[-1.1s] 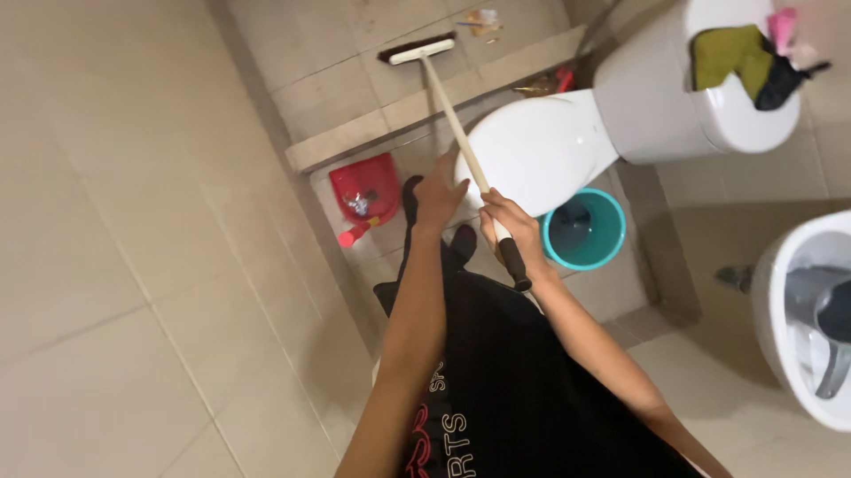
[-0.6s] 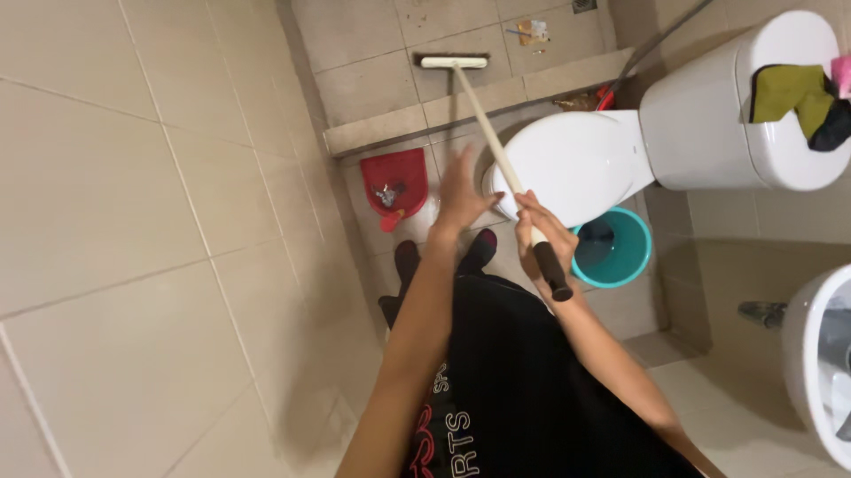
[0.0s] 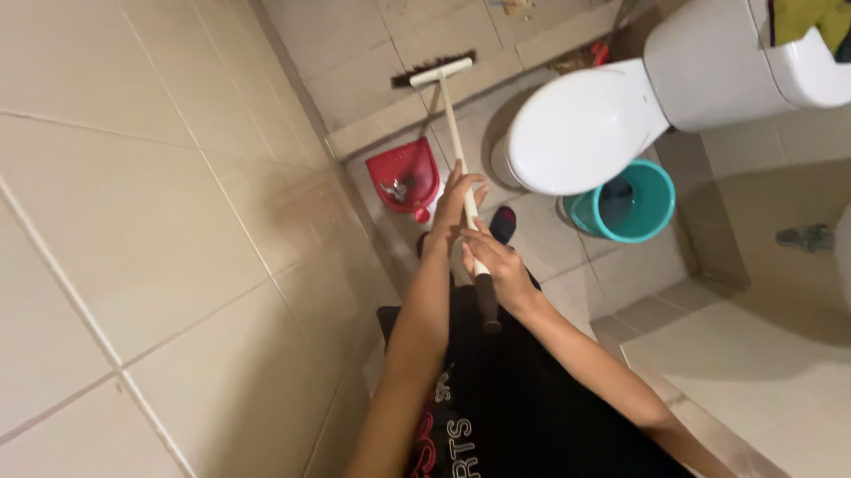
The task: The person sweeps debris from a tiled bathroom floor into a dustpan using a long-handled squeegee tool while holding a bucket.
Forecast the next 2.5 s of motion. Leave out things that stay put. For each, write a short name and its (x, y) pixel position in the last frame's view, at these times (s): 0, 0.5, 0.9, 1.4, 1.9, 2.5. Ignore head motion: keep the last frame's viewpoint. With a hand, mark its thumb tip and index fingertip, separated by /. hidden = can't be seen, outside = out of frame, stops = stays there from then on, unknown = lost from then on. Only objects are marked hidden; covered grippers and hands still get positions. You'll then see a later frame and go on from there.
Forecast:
long-handled cream broom with dark bristles: (457, 149) (465, 152) (474, 130) (502, 84) (497, 83) (453, 126)
left hand: (487, 188)/(483, 176) (516, 217)/(507, 184) (516, 192)/(499, 169) (508, 154)/(505, 125) (456, 184)/(431, 176) (435, 225)/(433, 209)
right hand: (467, 246)/(465, 243) (493, 234)/(490, 226) (503, 219)/(498, 212) (530, 159)/(524, 149) (516, 163)/(515, 161) (471, 225)/(466, 217)

